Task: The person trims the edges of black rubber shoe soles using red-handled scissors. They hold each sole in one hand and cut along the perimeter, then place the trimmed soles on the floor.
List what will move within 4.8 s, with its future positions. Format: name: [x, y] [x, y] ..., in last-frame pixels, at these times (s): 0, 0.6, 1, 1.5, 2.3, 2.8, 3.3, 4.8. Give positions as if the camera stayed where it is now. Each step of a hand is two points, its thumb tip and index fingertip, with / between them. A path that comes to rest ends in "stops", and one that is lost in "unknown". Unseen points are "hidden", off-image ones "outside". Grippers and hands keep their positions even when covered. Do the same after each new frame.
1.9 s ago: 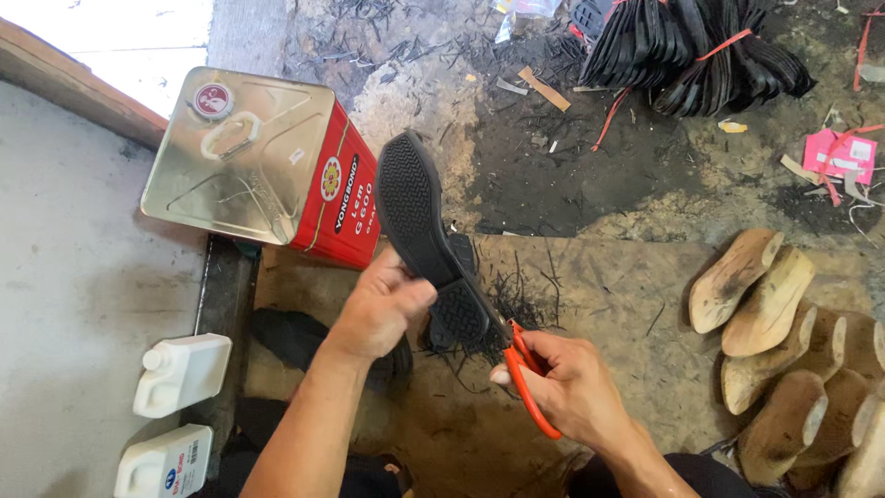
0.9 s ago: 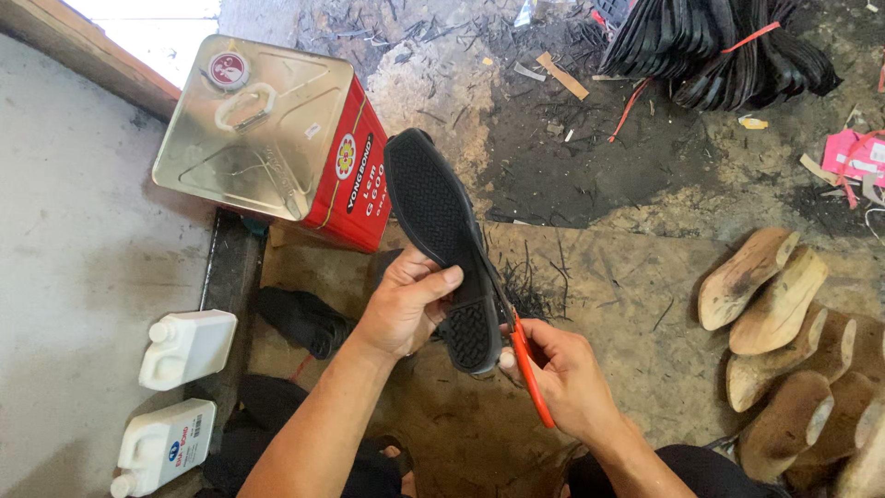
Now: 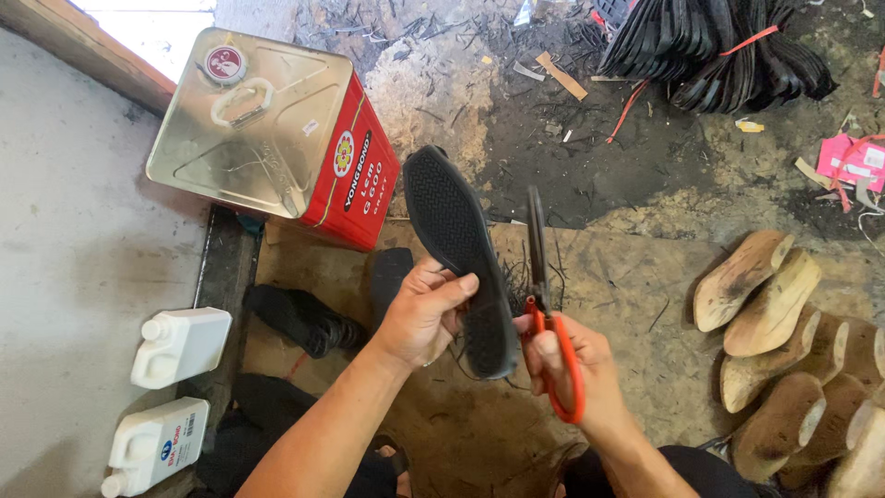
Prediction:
red-handled scissors: [542, 304] [524, 318] [525, 320] [531, 316] [539, 311] [542, 313] [519, 310] [534, 318]
black rubber shoe sole: [462, 257] [462, 263] [469, 268] [463, 268] [485, 289] [481, 290] [426, 263] [437, 283]
left hand: [471, 282]/[479, 265] [460, 270]/[457, 223] [467, 278]/[466, 237] [459, 278]/[463, 230] [479, 295]/[489, 254] [476, 297]/[488, 255] [425, 249]/[425, 225] [432, 266]/[445, 248]
right hand: [532, 335]/[515, 328] [505, 345]/[535, 331] [501, 349]/[543, 346] [513, 349]/[548, 343] [517, 342]/[559, 338] [520, 343]/[558, 342] [498, 342]/[531, 343] [516, 354]/[551, 338]

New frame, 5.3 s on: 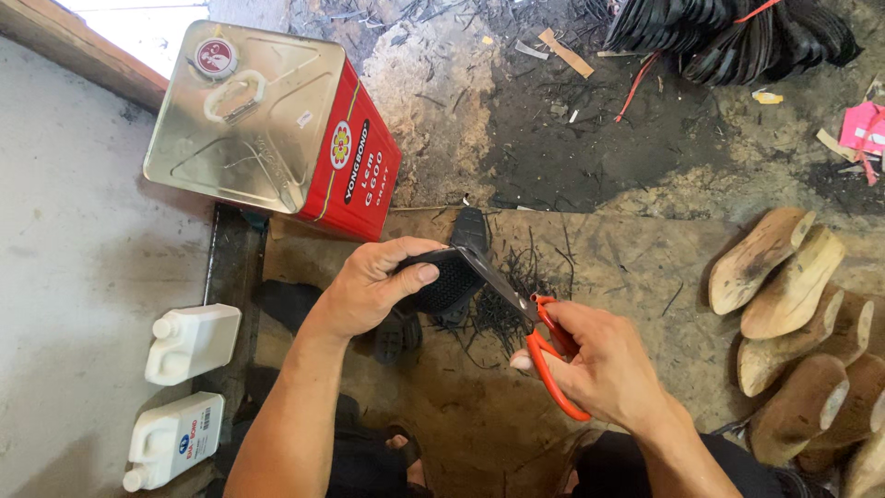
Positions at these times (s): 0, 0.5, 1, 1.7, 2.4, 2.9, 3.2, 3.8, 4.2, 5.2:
red-handled scissors: [534, 321] [549, 315] [628, 270] [520, 324] [516, 327] [524, 317] [529, 320] [530, 325] [530, 327] [525, 317]
black rubber shoe sole: [440, 285] [447, 298] [559, 291] [394, 211] [408, 229] [419, 229] [421, 231] [425, 240] [435, 252] [466, 281]
left hand: [434, 274]/[448, 256] [438, 294]/[456, 277] [509, 326]/[528, 325] [413, 248]/[393, 196] [412, 257]/[392, 206] [428, 266]/[412, 211] [427, 269]/[414, 208] [430, 287]/[429, 225] [436, 298]/[440, 235] [431, 269]/[440, 240]
right hand: [516, 359]/[548, 334] [531, 350]/[551, 343] [574, 304]/[578, 299] [503, 362]/[540, 339] [495, 366]/[532, 354] [503, 357]/[537, 336] [511, 358]/[547, 355] [512, 363]/[549, 360] [516, 365]/[550, 357] [500, 354]/[535, 330]

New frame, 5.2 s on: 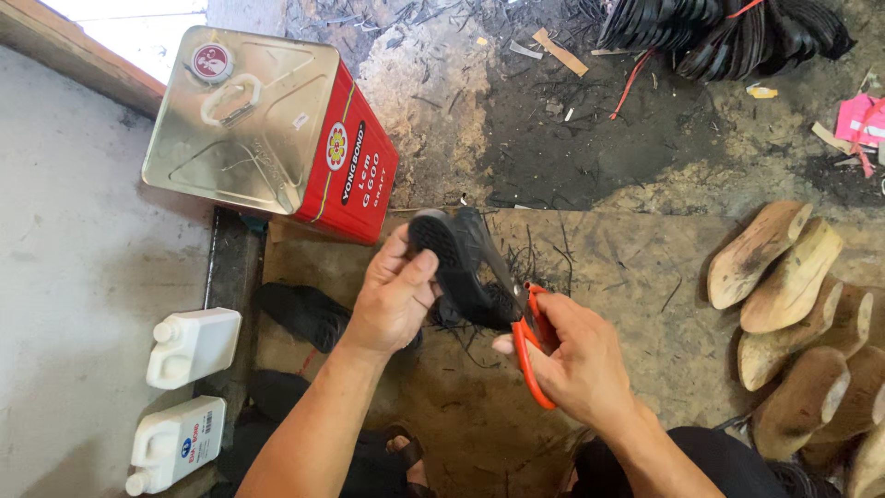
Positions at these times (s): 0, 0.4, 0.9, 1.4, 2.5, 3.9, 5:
black rubber shoe sole: [460, 271] [476, 292] [456, 279] [442, 273] [437, 284] [405, 310] [391, 292]
left hand: [426, 260]/[435, 231] [458, 286]/[470, 254] [446, 281]/[459, 244] [436, 277]/[451, 234] [402, 242]/[450, 246] [412, 252]/[457, 251] [408, 347]/[389, 345]
right hand: [496, 344]/[530, 319] [497, 350]/[540, 329] [501, 352]/[551, 338] [505, 355]/[550, 344] [502, 334]/[546, 304] [518, 335]/[549, 306] [520, 331]/[567, 327]

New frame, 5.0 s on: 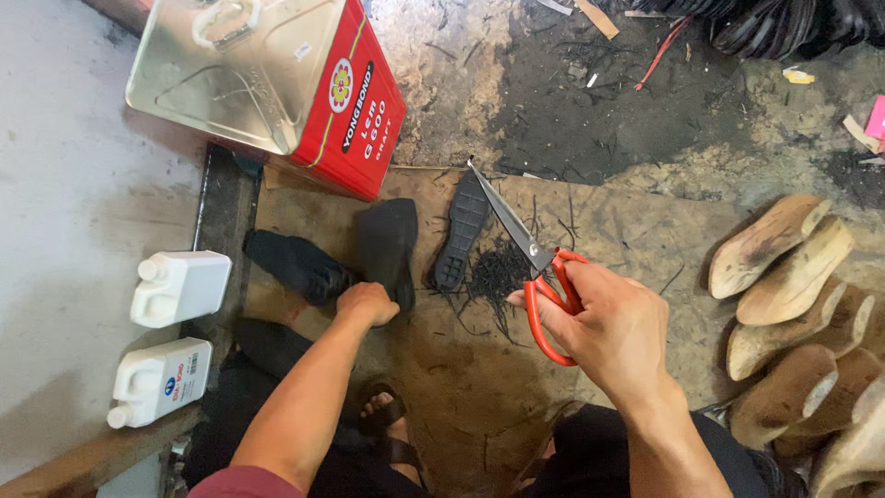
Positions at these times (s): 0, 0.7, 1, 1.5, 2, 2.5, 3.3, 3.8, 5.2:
red-handled scissors: [539, 263] [546, 282] [564, 279] [595, 287] [621, 299] [551, 339] [519, 332] [531, 335] [516, 325]
black rubber shoe sole: [460, 231] [460, 231] [460, 231] [476, 241] [520, 160] [408, 231] [372, 198] [376, 201] [382, 222]
left hand: [400, 306]/[381, 303] [401, 313]/[379, 284] [415, 306]/[390, 276] [483, 283]/[459, 253] [502, 233]/[528, 182] [428, 261]/[423, 222] [411, 272]/[411, 213] [402, 269]/[395, 194] [404, 242]/[408, 222]
right hand: [520, 298]/[571, 298] [527, 317]/[583, 321] [543, 311]/[596, 323] [572, 318]/[614, 333] [598, 329]/[602, 326] [521, 382]/[551, 348] [502, 380]/[549, 371] [514, 382]/[553, 361] [498, 368]/[517, 343]

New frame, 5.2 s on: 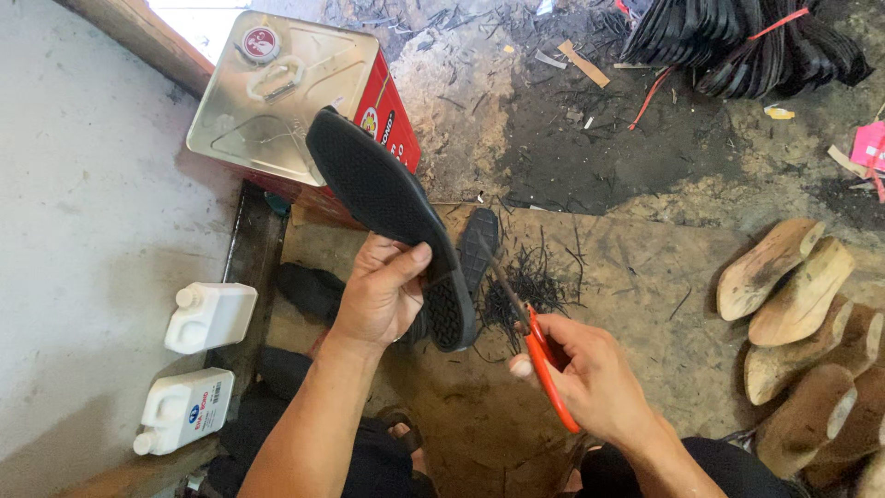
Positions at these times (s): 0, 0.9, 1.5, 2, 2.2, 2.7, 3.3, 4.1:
red-handled scissors: [527, 325] [516, 328] [521, 322] [533, 318] [532, 318] [537, 316] [532, 322] [555, 316]
black rubber shoe sole: [408, 221] [443, 256] [461, 274] [454, 271] [467, 284] [454, 257] [481, 286] [455, 264]
left hand: [424, 247]/[428, 228] [455, 265]/[459, 238] [467, 278]/[477, 253] [459, 283]/[467, 253] [470, 295]/[481, 267] [435, 259]/[442, 220] [462, 280]/[476, 250] [440, 263]/[452, 241]
right hand: [511, 364]/[529, 344] [506, 356]/[501, 341] [510, 346]/[504, 334] [515, 349]/[526, 331] [512, 350]/[529, 337] [515, 351]/[542, 335] [512, 357]/[542, 345] [534, 349]/[560, 339]

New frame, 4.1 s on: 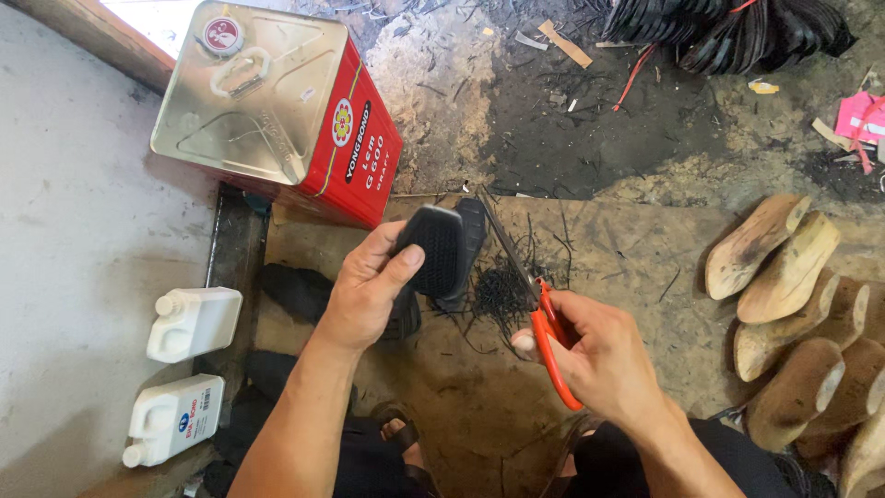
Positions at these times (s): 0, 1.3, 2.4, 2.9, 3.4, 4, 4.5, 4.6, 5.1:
red-handled scissors: [538, 302] [539, 316] [561, 296] [520, 311] [517, 316] [518, 319] [520, 320] [518, 320] [511, 316]
black rubber shoe sole: [433, 253] [430, 291] [416, 227] [395, 223] [372, 210] [381, 220] [401, 233] [397, 237] [404, 232]
left hand: [417, 254]/[429, 229] [420, 289]/[438, 266] [426, 251]/[426, 218] [399, 245]/[398, 215] [381, 239]/[380, 203] [395, 252]/[393, 212] [395, 252]/[403, 223] [386, 244]/[394, 217] [424, 256]/[411, 205]
right hand: [517, 337]/[545, 325] [539, 355]/[556, 350] [527, 321]/[540, 305] [498, 350]/[530, 323] [502, 360]/[539, 344] [503, 363]/[538, 350] [505, 363]/[538, 347] [505, 361]/[535, 347] [494, 355]/[529, 336]

